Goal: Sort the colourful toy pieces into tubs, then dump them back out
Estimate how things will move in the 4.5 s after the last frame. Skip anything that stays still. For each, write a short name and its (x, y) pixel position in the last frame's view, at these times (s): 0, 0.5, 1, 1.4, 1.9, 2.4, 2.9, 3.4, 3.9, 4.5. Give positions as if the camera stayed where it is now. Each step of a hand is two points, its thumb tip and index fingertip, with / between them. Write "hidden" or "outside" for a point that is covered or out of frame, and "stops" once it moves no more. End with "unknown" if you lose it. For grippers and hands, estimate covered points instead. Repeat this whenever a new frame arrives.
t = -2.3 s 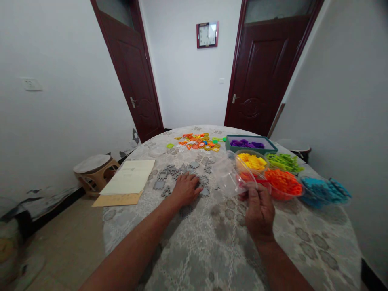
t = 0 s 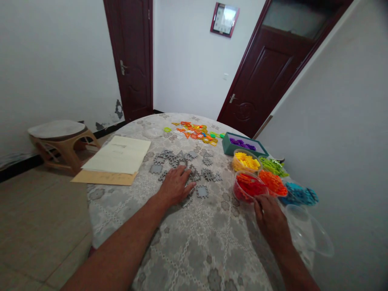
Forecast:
clear plastic tub: (250, 188) (195, 172) (216, 166) (229, 162) (239, 189) (243, 190) (246, 190) (249, 190) (247, 189) (246, 187)
grey toy pieces: (183, 168) (194, 191) stops
red toy pieces: (250, 188) (194, 173) (191, 173) (189, 172) (191, 165) (194, 165) (196, 166) (196, 166) (192, 165) (192, 163)
left hand: (193, 183)/(191, 171) (160, 155)/(169, 153) (166, 159)/(172, 158) (182, 170)/(182, 163) (185, 173)/(183, 164) (183, 183)/(186, 175) (192, 192)/(194, 181) (189, 176)/(185, 166) (205, 171)/(204, 161) (197, 174)/(193, 162)
right hand: (254, 202)/(253, 200) (211, 175)/(210, 178) unknown

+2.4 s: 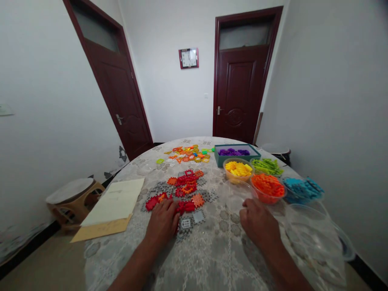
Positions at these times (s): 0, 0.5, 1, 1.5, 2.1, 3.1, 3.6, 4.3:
clear plastic tub: (238, 203) (239, 202) (240, 202) (238, 201) (238, 199) (239, 222) stops
red toy pieces: (179, 192) (181, 193) (182, 193) (179, 192) (180, 190) (176, 197) (167, 200) (160, 205)
left hand: (177, 213)/(179, 203) (187, 220)/(189, 207) (182, 203)/(178, 194) (198, 193)/(197, 183) (191, 198)/(187, 186) (189, 221)/(188, 209) (190, 223)/(192, 211) (175, 212)/(173, 205)
right hand: (247, 209)/(244, 208) (246, 202)/(250, 213) (242, 203)/(246, 213) (239, 205)/(242, 215) (237, 204)/(238, 210) (269, 196)/(268, 197) (280, 196)/(279, 198) (276, 194)/(278, 198)

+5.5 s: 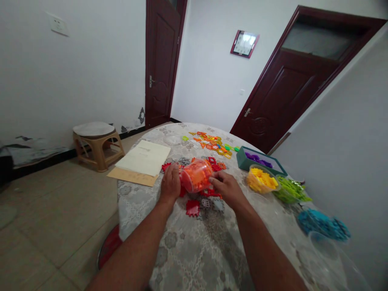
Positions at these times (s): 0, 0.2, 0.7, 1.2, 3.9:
clear plastic tub: (197, 176) (197, 174) (222, 157) (313, 189) (273, 212)
orange toy pieces: (196, 176) (196, 175) (201, 180) (206, 172) hidden
left hand: (175, 167)/(179, 164) (175, 167)/(180, 165) (191, 179)/(192, 171) (204, 183)/(202, 172) unknown
right hand: (210, 179)/(211, 183) (207, 178)/(209, 180) (236, 170)/(236, 172) (338, 217)/(335, 217) (345, 241)/(337, 236)

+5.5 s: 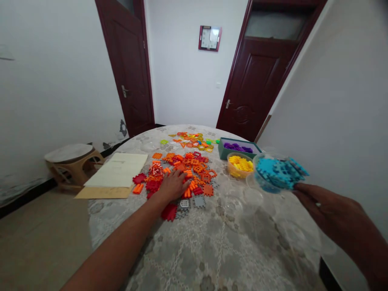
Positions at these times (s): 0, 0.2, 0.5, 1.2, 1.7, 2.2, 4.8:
clear plastic tub: (274, 175) (231, 179) (180, 183) (170, 171) (175, 167) (184, 162) (218, 170)
red toy pieces: (164, 198) (166, 202) (168, 209) stops
orange toy pieces: (183, 172) (174, 173) (161, 174) (176, 180) (176, 180) (176, 180) (182, 186)
blue toy pieces: (280, 172) (234, 176) (182, 181) (174, 174) (177, 169) hidden (173, 166)
right hand: (297, 197)/(294, 191) (251, 195)/(246, 192) (195, 189)/(193, 193) (181, 177)/(182, 179) (185, 176)/(183, 177) (192, 173)/(190, 173) (228, 198)/(228, 189)

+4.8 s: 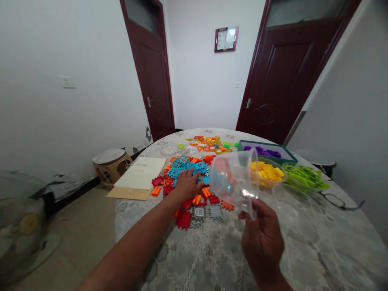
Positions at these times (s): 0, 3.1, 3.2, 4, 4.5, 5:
clear plastic tub: (235, 178) (356, 224) stops
clear plastic tub: (268, 174) (268, 174) (268, 174) (259, 170) (253, 167) (184, 179)
orange toy pieces: (197, 192) hidden (202, 183) (195, 182) (196, 189) (196, 195)
blue toy pieces: (189, 170) hidden (199, 169) (192, 169) (187, 172) (158, 166)
yellow toy pieces: (267, 172) (267, 172) (267, 172) (258, 167) (252, 166) (183, 179)
right hand: (248, 212)/(248, 201) outside/(385, 226) (363, 209)/(352, 202) (269, 177)/(268, 177) (263, 174)/(262, 175) (201, 183)/(200, 184)

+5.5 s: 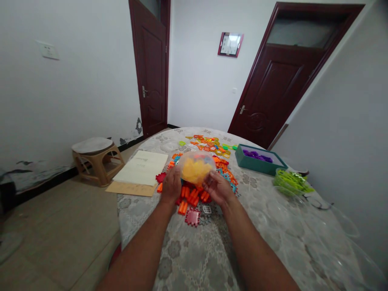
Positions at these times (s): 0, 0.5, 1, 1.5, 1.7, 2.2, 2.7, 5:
clear plastic tub: (196, 169) (209, 155) (283, 149) (259, 177) (261, 177) (267, 181) stops
orange toy pieces: (190, 195) (190, 195) (190, 195) (190, 195) (190, 195) (190, 195) (238, 190) (226, 194)
blue toy pieces: (178, 162) (178, 162) (178, 162) (178, 162) (218, 176) (220, 177) (221, 177) (224, 178)
yellow toy pieces: (195, 171) (196, 177) (201, 170) (202, 167) (202, 165) (201, 166) (193, 166) (201, 170)
left hand: (176, 170)/(180, 168) (189, 176)/(187, 167) (202, 183)/(201, 173) (205, 177)/(201, 167) (200, 172)/(197, 164) (202, 169)/(197, 170) (223, 172)/(218, 169) (196, 189)/(198, 185)
right hand: (210, 173)/(212, 173) (228, 164)/(230, 166) (297, 162)/(293, 162) (265, 180)/(263, 182) (264, 182)/(263, 182) (234, 231)/(229, 229) (214, 245)/(212, 247) (315, 184)/(310, 182)

